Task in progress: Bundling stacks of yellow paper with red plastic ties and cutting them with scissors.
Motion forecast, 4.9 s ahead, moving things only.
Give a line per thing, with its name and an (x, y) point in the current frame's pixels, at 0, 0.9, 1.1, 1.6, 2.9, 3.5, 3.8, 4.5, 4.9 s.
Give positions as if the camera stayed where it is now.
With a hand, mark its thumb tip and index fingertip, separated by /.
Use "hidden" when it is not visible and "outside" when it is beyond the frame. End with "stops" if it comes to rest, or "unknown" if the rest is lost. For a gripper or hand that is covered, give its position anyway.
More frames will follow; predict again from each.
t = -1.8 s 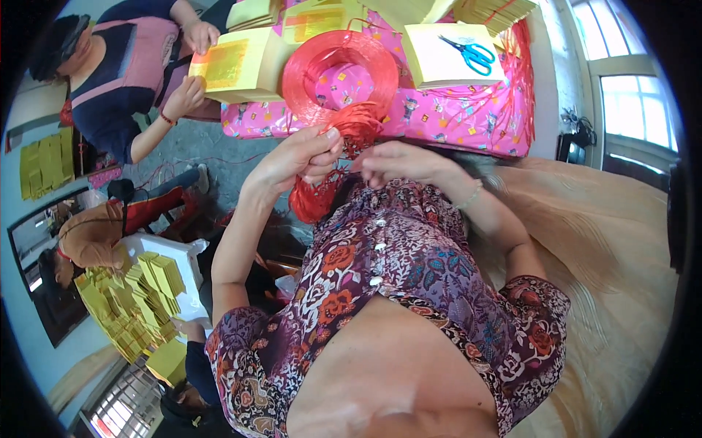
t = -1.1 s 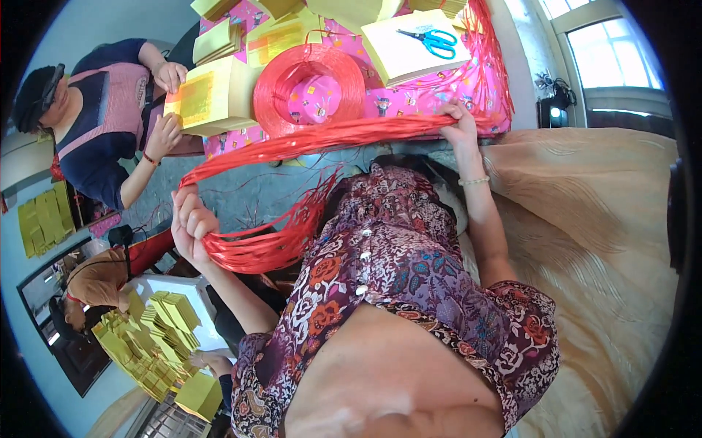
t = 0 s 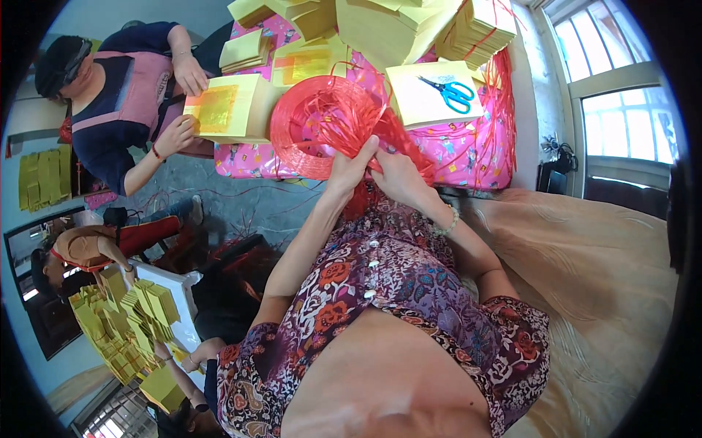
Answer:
teal-handled scissors: (449, 92) (441, 88) (454, 89) (413, 121) (412, 92) (388, 138) (388, 134) (398, 112) (391, 150)
left hand: (374, 141)/(372, 135) (362, 135)/(363, 146) (357, 131)/(359, 143) (357, 130)/(358, 145) (361, 154)/(357, 166) (356, 148)/(351, 159) (361, 154)/(352, 153) (362, 157)/(359, 156) (358, 149)/(356, 162)
right hand: (373, 171)/(377, 154) (451, 99)/(463, 90) (450, 106)/(458, 104) (438, 129)/(424, 154) (430, 87)/(422, 124) (405, 138)/(404, 170) (401, 133)/(404, 166) (417, 108)/(408, 147) (407, 143)/(407, 178)

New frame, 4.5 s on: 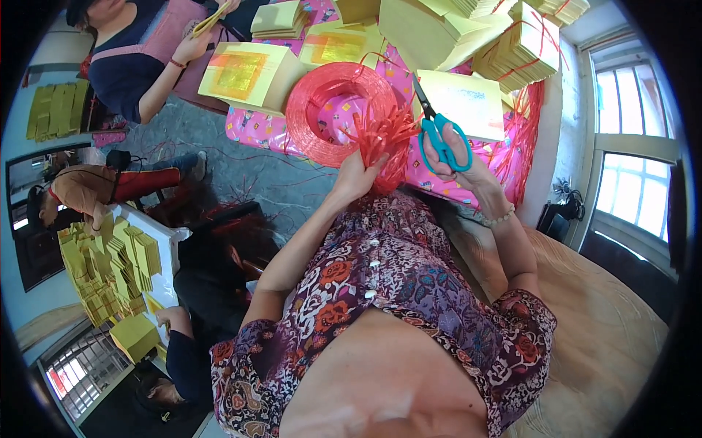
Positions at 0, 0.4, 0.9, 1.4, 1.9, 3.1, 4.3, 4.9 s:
teal-handled scissors: (433, 124) (418, 159) (416, 149) (413, 171) (408, 158) (409, 150) (404, 177) (412, 146)
right hand: (452, 124)/(432, 158) (433, 155)/(424, 188) (423, 151)/(423, 176) (430, 176)/(421, 199) (424, 162)/(414, 189) (418, 154)/(414, 181) (419, 179)/(412, 204) (423, 144)/(413, 182)

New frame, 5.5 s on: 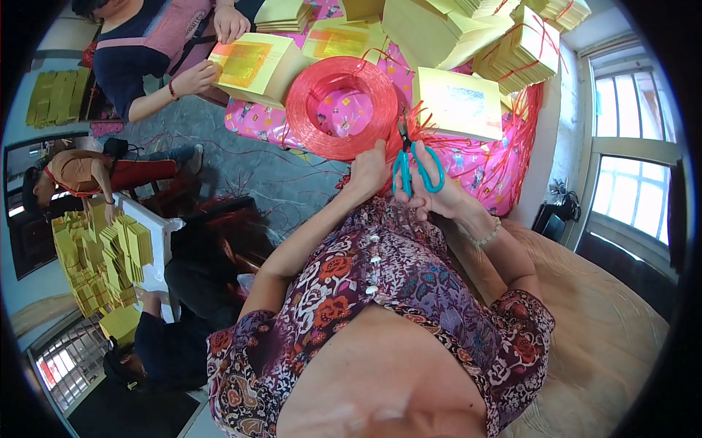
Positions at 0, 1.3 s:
bunch of red plastic ties: (395, 145) (374, 148)
teal-handled scissors: (409, 153) (478, 108)
left hand: (390, 159)/(378, 150) (382, 146)/(375, 153)
right hand: (423, 142)/(400, 187) (471, 116)/(491, 123)

